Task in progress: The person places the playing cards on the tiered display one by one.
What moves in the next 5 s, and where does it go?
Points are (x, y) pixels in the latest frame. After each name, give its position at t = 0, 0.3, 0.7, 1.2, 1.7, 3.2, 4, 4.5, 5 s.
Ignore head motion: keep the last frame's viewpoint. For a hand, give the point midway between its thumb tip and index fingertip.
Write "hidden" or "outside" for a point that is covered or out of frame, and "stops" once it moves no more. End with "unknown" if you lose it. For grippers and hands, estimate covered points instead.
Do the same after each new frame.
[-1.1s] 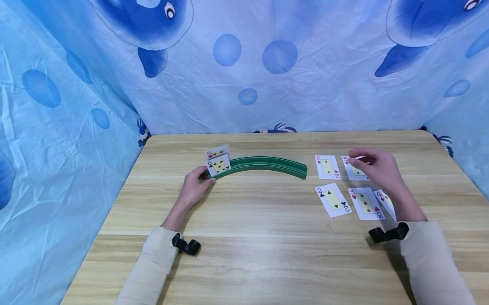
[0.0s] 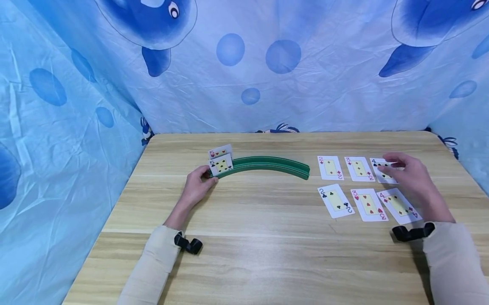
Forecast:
four of clubs playing card: (384, 170) (384, 170) (384, 170) (385, 170) (387, 170) (394, 167) (392, 156) (374, 152) (352, 149)
right hand: (381, 159) (382, 160) (378, 167) (379, 173) (381, 172) (398, 159) (401, 151) (380, 147) (359, 144)

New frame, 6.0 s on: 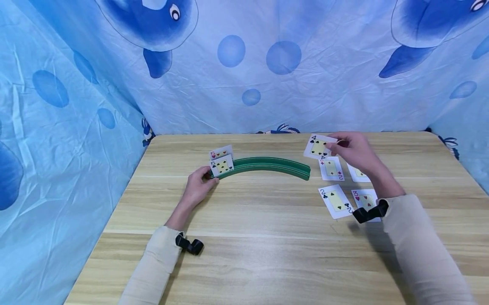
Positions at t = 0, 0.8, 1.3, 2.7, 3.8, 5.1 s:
four of clubs playing card: (320, 147) (298, 148) (284, 147) (252, 148) (246, 150) (246, 151)
right hand: (324, 142) (300, 141) (286, 141) (251, 142) (244, 145) (276, 145)

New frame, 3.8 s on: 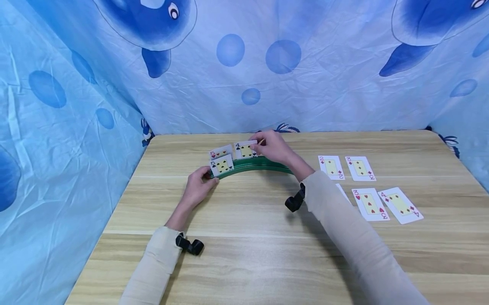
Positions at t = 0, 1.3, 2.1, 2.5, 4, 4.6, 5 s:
right hand: (244, 145) (276, 145) (314, 157) (332, 164) (390, 188) (395, 206) (395, 209)

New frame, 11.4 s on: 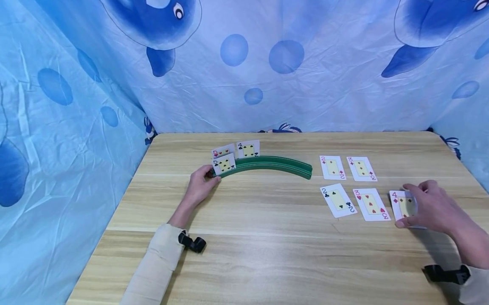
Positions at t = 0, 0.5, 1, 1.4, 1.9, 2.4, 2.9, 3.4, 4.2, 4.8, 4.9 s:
four of diamonds playing card: (407, 208) (413, 207) (417, 208) (415, 205) (403, 196) (382, 184) (349, 172) (314, 159) (265, 150) (250, 154) (250, 155)
right hand: (402, 208) (413, 209) (431, 199) (436, 194) (423, 189) (400, 176) (364, 163) (325, 149) (270, 142) (252, 145) (251, 146)

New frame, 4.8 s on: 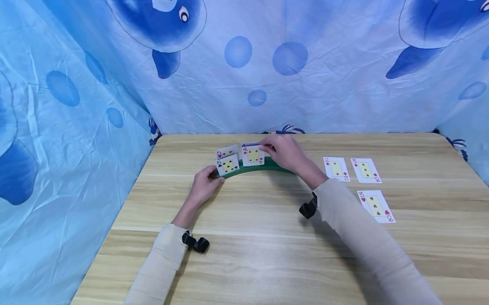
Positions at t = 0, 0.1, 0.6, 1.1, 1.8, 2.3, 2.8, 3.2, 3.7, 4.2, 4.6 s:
right hand: (255, 147) (255, 147) (253, 153) (258, 148) (310, 141) (347, 149) (360, 166) (360, 172) stops

